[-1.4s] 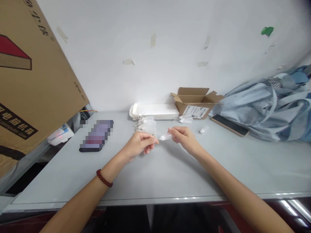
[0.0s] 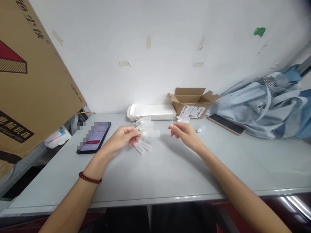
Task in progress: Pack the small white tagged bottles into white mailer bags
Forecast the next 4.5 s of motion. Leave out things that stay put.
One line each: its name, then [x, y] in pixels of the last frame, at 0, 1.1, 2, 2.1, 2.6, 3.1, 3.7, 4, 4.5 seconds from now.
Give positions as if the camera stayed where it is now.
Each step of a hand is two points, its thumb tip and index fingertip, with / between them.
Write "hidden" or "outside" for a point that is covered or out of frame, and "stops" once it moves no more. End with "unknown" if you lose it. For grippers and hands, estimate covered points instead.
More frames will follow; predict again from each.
small translucent bottle with white cap: [152, 134] [143, 135] [143, 135] [143, 135] hidden hidden hidden hidden hidden
small translucent bottle with white cap: [184, 122] [184, 121] [177, 127] [174, 128] [162, 133] [163, 134] [161, 136] stops
left hand: [141, 133]/[138, 140] [132, 132]/[131, 136] [138, 136]/[135, 144] [139, 136]/[136, 144] [147, 140]/[149, 146] [148, 138]/[149, 145] [150, 140]/[152, 146] stops
right hand: [171, 126]/[170, 133] [182, 129]/[179, 121] [178, 129]/[175, 125] [176, 128]/[174, 125] [167, 129]/[164, 133] [168, 128]/[167, 138] [166, 130]/[165, 139] [166, 129]/[165, 139] [164, 132]/[164, 139]

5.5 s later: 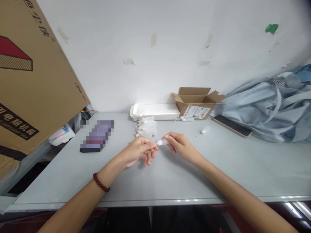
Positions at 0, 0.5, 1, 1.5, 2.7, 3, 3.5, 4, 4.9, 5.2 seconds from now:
small translucent bottle with white cap: [163, 142] [167, 141] [165, 142] [163, 143] [165, 140] [157, 131] [145, 135] [143, 142] stops
small translucent bottle with white cap: [206, 130] [206, 130] [206, 130] [206, 130] [206, 130] [206, 130] [205, 131] [204, 131] [211, 152] [211, 152]
left hand: [158, 145]/[158, 152] [161, 152]/[163, 152] [158, 147]/[158, 154] [157, 147]/[158, 152] [155, 140]/[157, 145] [147, 131]/[147, 137] [137, 131]/[136, 136] [138, 134]/[135, 140] [138, 128]/[135, 135] [139, 128]/[136, 136]
right hand: [165, 136]/[166, 144] [169, 131]/[168, 141] [167, 133]/[167, 142] [165, 135]/[164, 143] [167, 132]/[166, 142] [172, 130]/[168, 133] [205, 129]/[194, 124] [209, 133]/[199, 130] [196, 137]/[197, 133] [200, 146]/[203, 145]

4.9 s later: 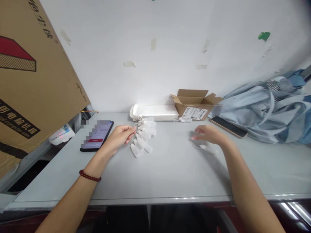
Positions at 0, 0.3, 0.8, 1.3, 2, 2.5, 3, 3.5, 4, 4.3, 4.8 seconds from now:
small translucent bottle with white cap: [208, 148] [208, 148] [210, 158] [172, 152] [169, 156] [171, 156] [156, 150] [159, 147] [162, 145] stops
left hand: [138, 128]/[134, 135] [139, 128]/[136, 136] [144, 131]/[140, 139] [158, 143]/[156, 141] [159, 144]/[157, 152] [161, 147]/[162, 147] [155, 137]/[154, 139] [153, 136]/[155, 136] [151, 133]/[153, 134] [153, 135]/[154, 135] [153, 136]/[154, 138]
right hand: [194, 138]/[195, 134] [198, 146]/[201, 146] [202, 154]/[200, 156] [164, 144]/[162, 147] [158, 150]/[156, 144] [161, 148]/[158, 139] [156, 159]/[156, 150] [158, 152]/[158, 152] [160, 149]/[159, 150] stops

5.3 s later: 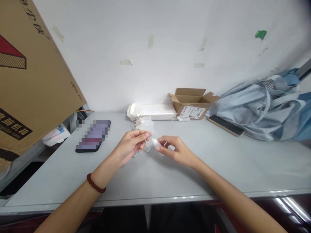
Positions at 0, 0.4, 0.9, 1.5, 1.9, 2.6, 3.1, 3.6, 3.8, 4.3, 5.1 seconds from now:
small translucent bottle with white cap: [157, 145] [158, 144] [159, 148] [159, 146] [154, 138] [157, 137] [156, 137] [157, 137] [158, 138] [141, 136] [142, 137]
left hand: [150, 135]/[151, 137] [152, 136]/[152, 139] [154, 141]/[155, 145] [153, 138]/[153, 141] [145, 131]/[145, 134] [146, 132]/[147, 138] [148, 134]/[147, 135] [147, 133]/[146, 140] [147, 133]/[146, 141] [134, 129]/[131, 136] [130, 126]/[127, 123]
right hand: [157, 149]/[157, 149] [157, 148]/[158, 150] [156, 151]/[162, 156] [156, 149]/[158, 150] [160, 142]/[158, 143] [163, 138]/[164, 142] [162, 139]/[163, 144] [164, 138]/[166, 143] [164, 137]/[165, 143] [172, 128]/[173, 131] [183, 120]/[183, 114]

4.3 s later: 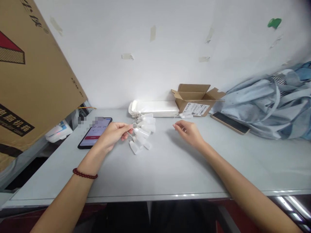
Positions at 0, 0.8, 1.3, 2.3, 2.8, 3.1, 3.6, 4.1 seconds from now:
small translucent bottle with white cap: [186, 115] [186, 115] [184, 115] [163, 131] [162, 133] stops
left hand: [135, 126]/[133, 133] [131, 123]/[128, 120] [136, 124]/[135, 119] [150, 134]/[149, 138] [150, 134]/[149, 137] [150, 133]/[149, 136] [149, 133]/[149, 136] [152, 135]/[151, 138]
right hand: [175, 125]/[175, 129] [185, 118]/[186, 112] [181, 116]/[178, 113] [166, 128]/[165, 133] [163, 130]/[161, 136] [164, 131]/[161, 136] [163, 131]/[161, 136] [163, 132]/[162, 133]

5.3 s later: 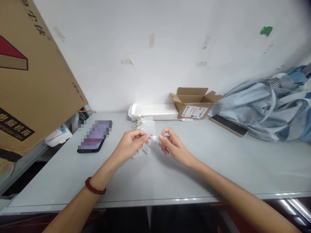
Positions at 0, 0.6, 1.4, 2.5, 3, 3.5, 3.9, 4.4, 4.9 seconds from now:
small translucent bottle with white cap: [158, 138] [146, 135] [144, 140] [144, 140] hidden hidden hidden hidden hidden
small translucent bottle with white cap: [187, 120] [187, 120] [186, 120] [181, 122] [160, 134] [161, 133] [160, 135] stops
left hand: [151, 135]/[149, 142] [138, 128]/[137, 133] [135, 127]/[136, 128] [135, 126]/[136, 127] [143, 131]/[146, 136] [148, 137]/[148, 141] stops
right hand: [160, 136]/[163, 138] [177, 124]/[178, 121] [187, 126]/[187, 119] [183, 124]/[181, 121] [165, 130]/[163, 132] [166, 129]/[164, 133] [164, 130]/[162, 135] stops

